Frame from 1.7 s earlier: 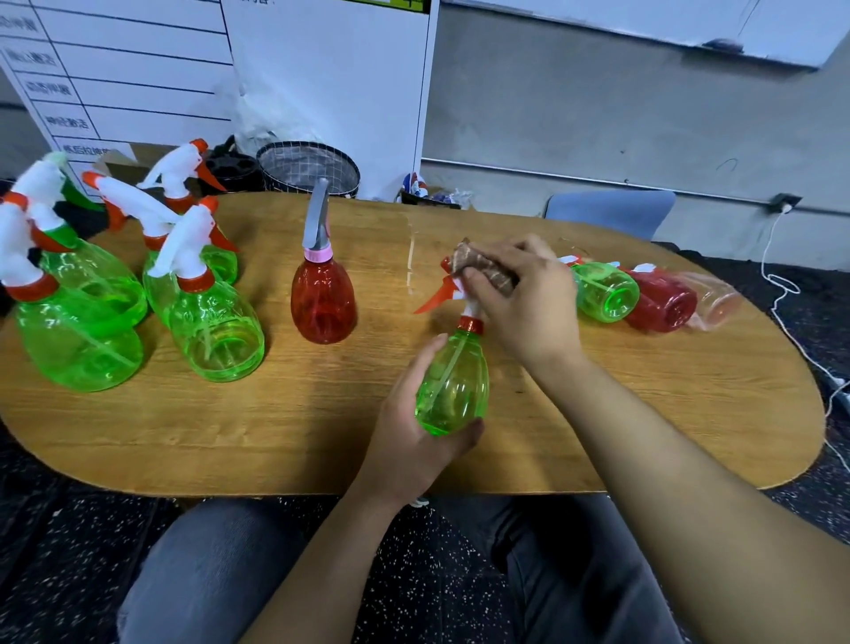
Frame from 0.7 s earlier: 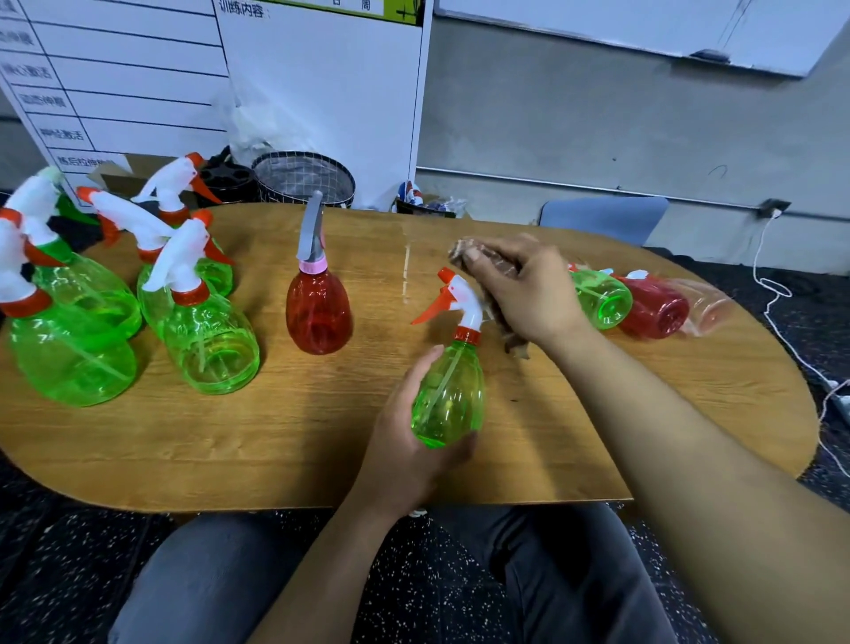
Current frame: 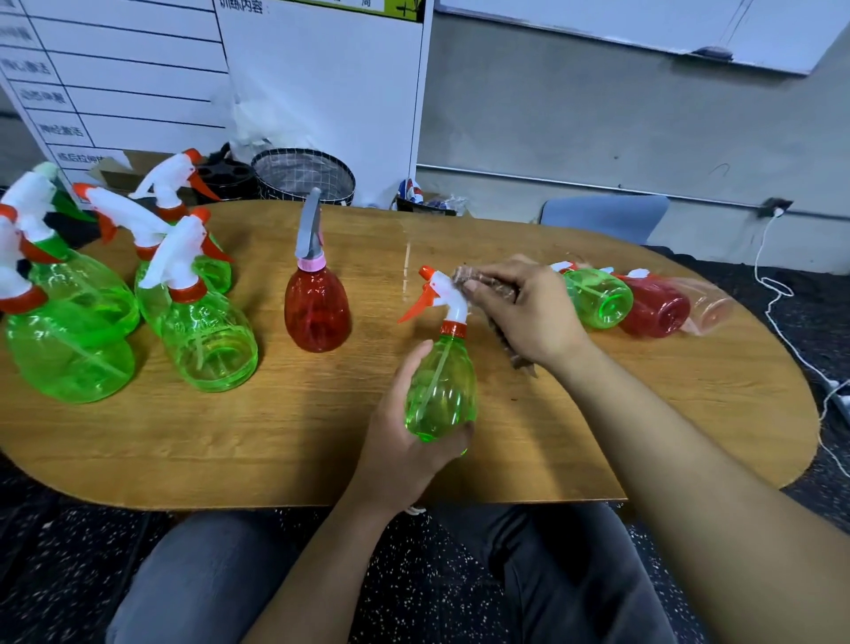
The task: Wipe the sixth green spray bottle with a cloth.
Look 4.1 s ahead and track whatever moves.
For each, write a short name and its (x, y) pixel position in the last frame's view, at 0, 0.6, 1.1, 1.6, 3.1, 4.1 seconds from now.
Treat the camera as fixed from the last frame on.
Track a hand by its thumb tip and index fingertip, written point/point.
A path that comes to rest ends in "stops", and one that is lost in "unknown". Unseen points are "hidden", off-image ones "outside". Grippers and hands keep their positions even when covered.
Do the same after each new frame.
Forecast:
green spray bottle: (444, 372) (446, 374) (440, 374) (447, 369) (444, 367) (426, 375)
brown checked cloth: (497, 308) (457, 265) (481, 323) (486, 395) (485, 400) (441, 331)
left hand: (473, 429)/(432, 348) (479, 432)/(433, 345) (477, 427)/(423, 341) (449, 409)/(422, 347) (433, 399)/(413, 337) (459, 424)/(410, 347)
right hand: (470, 287)/(462, 273) (440, 266)/(438, 246) (475, 278)/(465, 264) (481, 369)/(476, 354) (477, 374)/(474, 355) (428, 342)/(417, 321)

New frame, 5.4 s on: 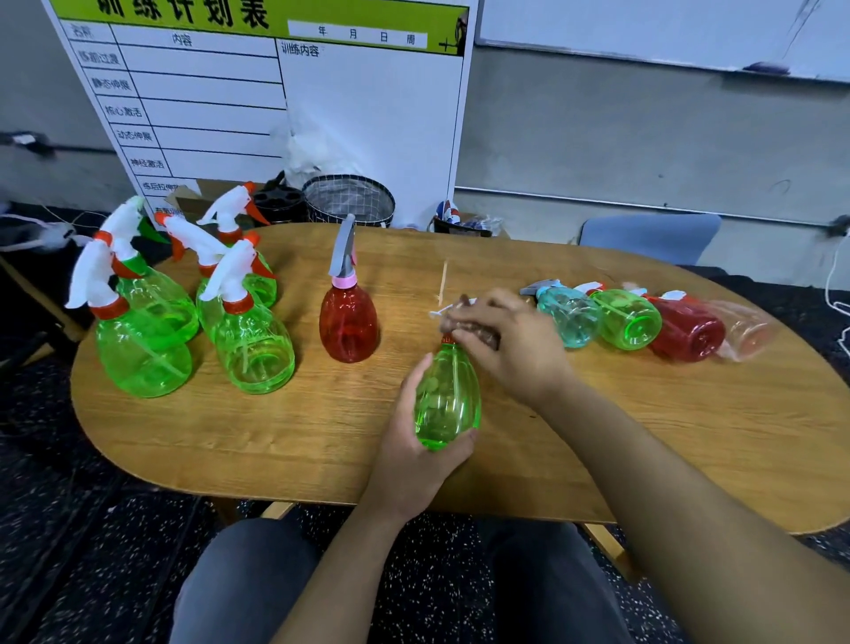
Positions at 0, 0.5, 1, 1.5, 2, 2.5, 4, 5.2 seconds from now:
green spray bottle: (448, 382) (452, 381) (451, 380) (453, 383) (449, 380) (454, 394) (503, 372) (490, 393)
brown checked cloth: (471, 328) (500, 367) (509, 387) (538, 328) (534, 341) (511, 421) (560, 473) (566, 439)
left hand: (477, 436)/(434, 357) (477, 435)/(436, 357) (479, 434)/(436, 357) (480, 438)/(440, 359) (478, 434)/(436, 358) (469, 415)/(422, 353) (527, 449)/(479, 305) (549, 473)/(476, 318)
right hand: (455, 329)/(450, 311) (489, 372)/(486, 354) (494, 391)/(490, 375) (521, 302)/(524, 293) (514, 314)/(516, 306) (484, 387)/(482, 374) (540, 495)/(515, 438) (543, 455)/(517, 403)

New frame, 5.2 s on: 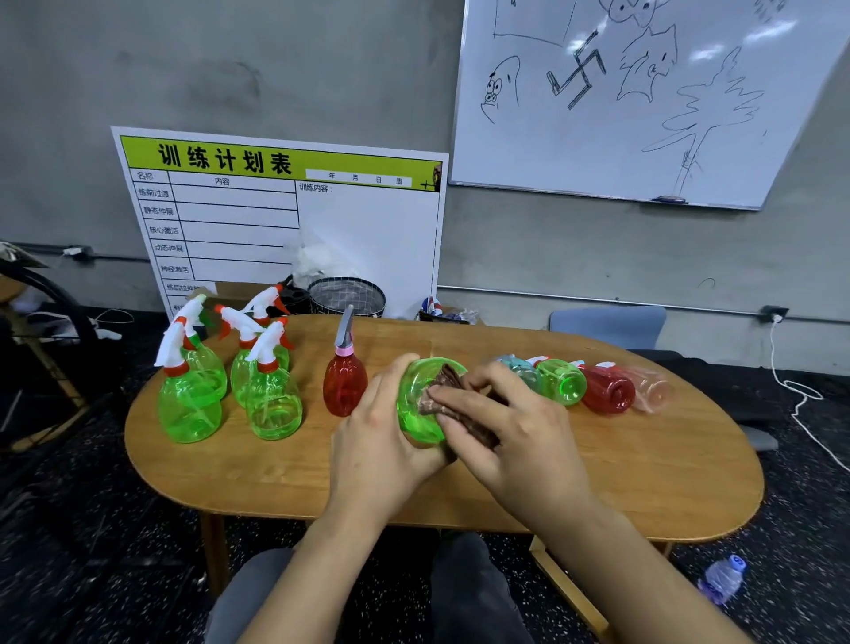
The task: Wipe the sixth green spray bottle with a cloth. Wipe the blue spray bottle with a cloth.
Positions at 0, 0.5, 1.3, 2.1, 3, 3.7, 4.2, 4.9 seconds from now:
green spray bottle: (428, 396) (414, 409) (388, 401) (357, 390) (357, 368) stops
blue spray bottle: (521, 372) (521, 372) (521, 372) (521, 372) (521, 372) (521, 372) (514, 376) (499, 275)
brown checked cloth: (458, 405) (453, 410) (443, 441) (392, 424) (417, 409) (559, 432) (561, 434) (536, 344)
left hand: (460, 438)/(421, 356) (445, 453)/(412, 369) (404, 428)/(402, 390) (372, 428)/(339, 377) (394, 388)/(349, 358) (539, 393)/(500, 355) (531, 397)/(507, 355) (505, 311)/(482, 276)
right hand: (446, 412)/(435, 389) (440, 418)/(430, 394) (430, 411)/(426, 400) (387, 399)/(385, 393) (410, 384)/(407, 377) (555, 406)/(555, 399) (558, 405)/(557, 398) (543, 311)/(549, 284)

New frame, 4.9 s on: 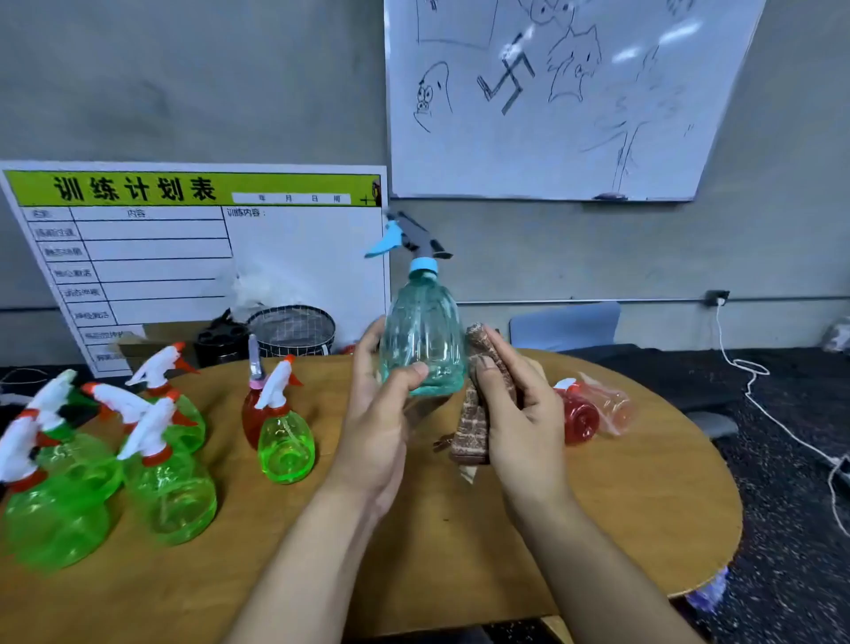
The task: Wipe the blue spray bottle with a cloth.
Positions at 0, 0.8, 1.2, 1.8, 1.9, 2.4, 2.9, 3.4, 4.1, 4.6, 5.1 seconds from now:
blue spray bottle: (422, 323) (384, 324) (370, 354) (362, 439) (356, 452) (341, 483) (315, 513) (318, 511) (320, 507) (324, 513) (314, 510)
brown checked cloth: (475, 405) (425, 268) (411, 310) (355, 532) (362, 509) (340, 517) (334, 476) (354, 516) (366, 553) (359, 501) (308, 549)
left hand: (431, 370)/(403, 324) (315, 336)/(348, 268) (267, 369)/(336, 304) (278, 475)/(339, 423) (273, 483)/(334, 432) (270, 502)/(327, 470) (255, 515)/(314, 483) (265, 515)/(295, 489) (282, 528)/(306, 495) (290, 537)/(300, 490) (280, 519)/(291, 487)
right hand: (480, 362)/(484, 329) (407, 295)/(376, 263) (393, 321)/(369, 265) (344, 566)/(321, 529) (350, 526)/(331, 492) (322, 542)/(314, 515) (314, 486)/(311, 465) (342, 534)/(336, 507) (374, 510)/(366, 496) (354, 466)/(345, 451) (292, 585)/(282, 550)

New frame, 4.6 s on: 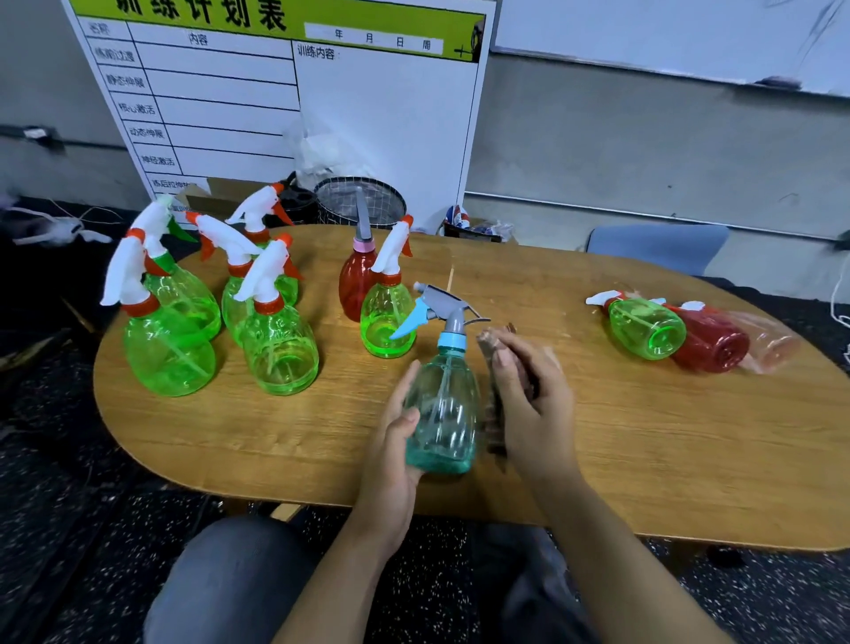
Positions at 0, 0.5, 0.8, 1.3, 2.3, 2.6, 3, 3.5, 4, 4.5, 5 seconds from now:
blue spray bottle: (444, 394) (433, 390) (452, 400) (441, 386) (442, 395) (444, 391) (445, 396) (423, 384) (425, 383) (432, 389) (434, 388)
brown checked cloth: (499, 392) (447, 430) (492, 360) (460, 422) (517, 394) (491, 416) (483, 351) (439, 435) (437, 419) (443, 392) (502, 402)
left hand: (418, 413)/(421, 367) (408, 393)/(411, 362) (420, 402)/(428, 365) (410, 392)/(418, 353) (449, 410)/(419, 354) (425, 398)/(419, 352) (407, 392)/(424, 355) (387, 380)/(401, 345) (395, 384)/(410, 351) (400, 389)/(416, 351) (448, 399)/(416, 346)
right hand: (496, 353)/(487, 335) (431, 461)/(416, 425) (478, 366)/(465, 336) (452, 447)/(435, 411) (496, 388)/(520, 345) (494, 383)/(488, 356) (475, 358)/(473, 316) (434, 459)/(413, 423) (427, 447)/(413, 405) (437, 409)/(425, 372) (508, 385)/(490, 357)

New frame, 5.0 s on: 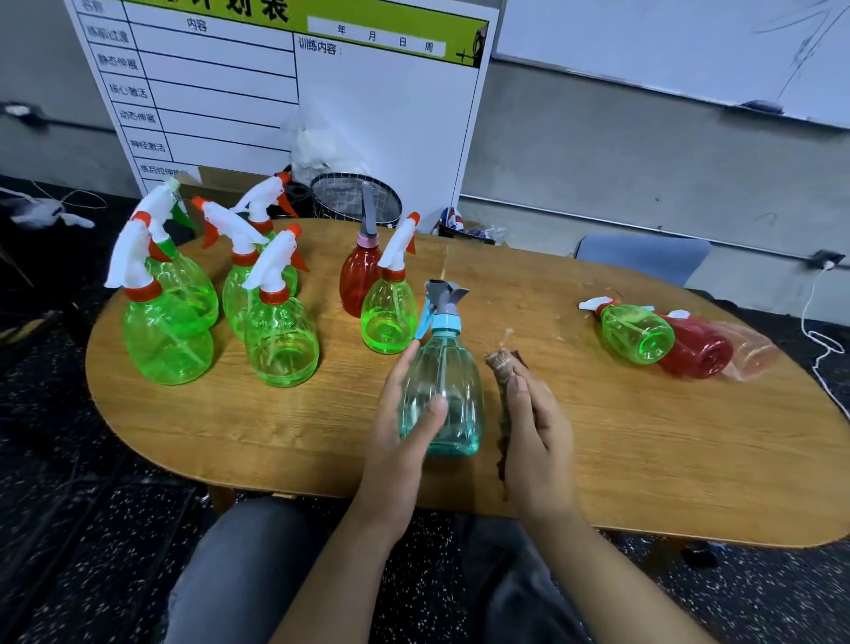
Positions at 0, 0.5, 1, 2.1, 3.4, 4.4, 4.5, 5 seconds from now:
blue spray bottle: (441, 382) (457, 388) (443, 381) (451, 391) (428, 372) (437, 373) (432, 372) (426, 371)
brown checked cloth: (505, 398) (504, 404) (456, 410) (472, 331) (467, 345) (492, 336) (486, 336) (509, 357)
left hand: (456, 393)/(423, 341) (429, 390)/(443, 342) (411, 386)/(425, 346) (416, 388)/(431, 345) (464, 406)/(412, 342) (461, 404)/(417, 343) (460, 400)/(412, 342) (441, 388)/(404, 331)
right hand: (512, 382)/(494, 355) (507, 391)/(501, 366) (448, 438)/(433, 403) (464, 346)/(451, 313) (446, 359)/(444, 333) (473, 339)/(469, 329) (469, 337)/(464, 324) (509, 346)/(498, 337)

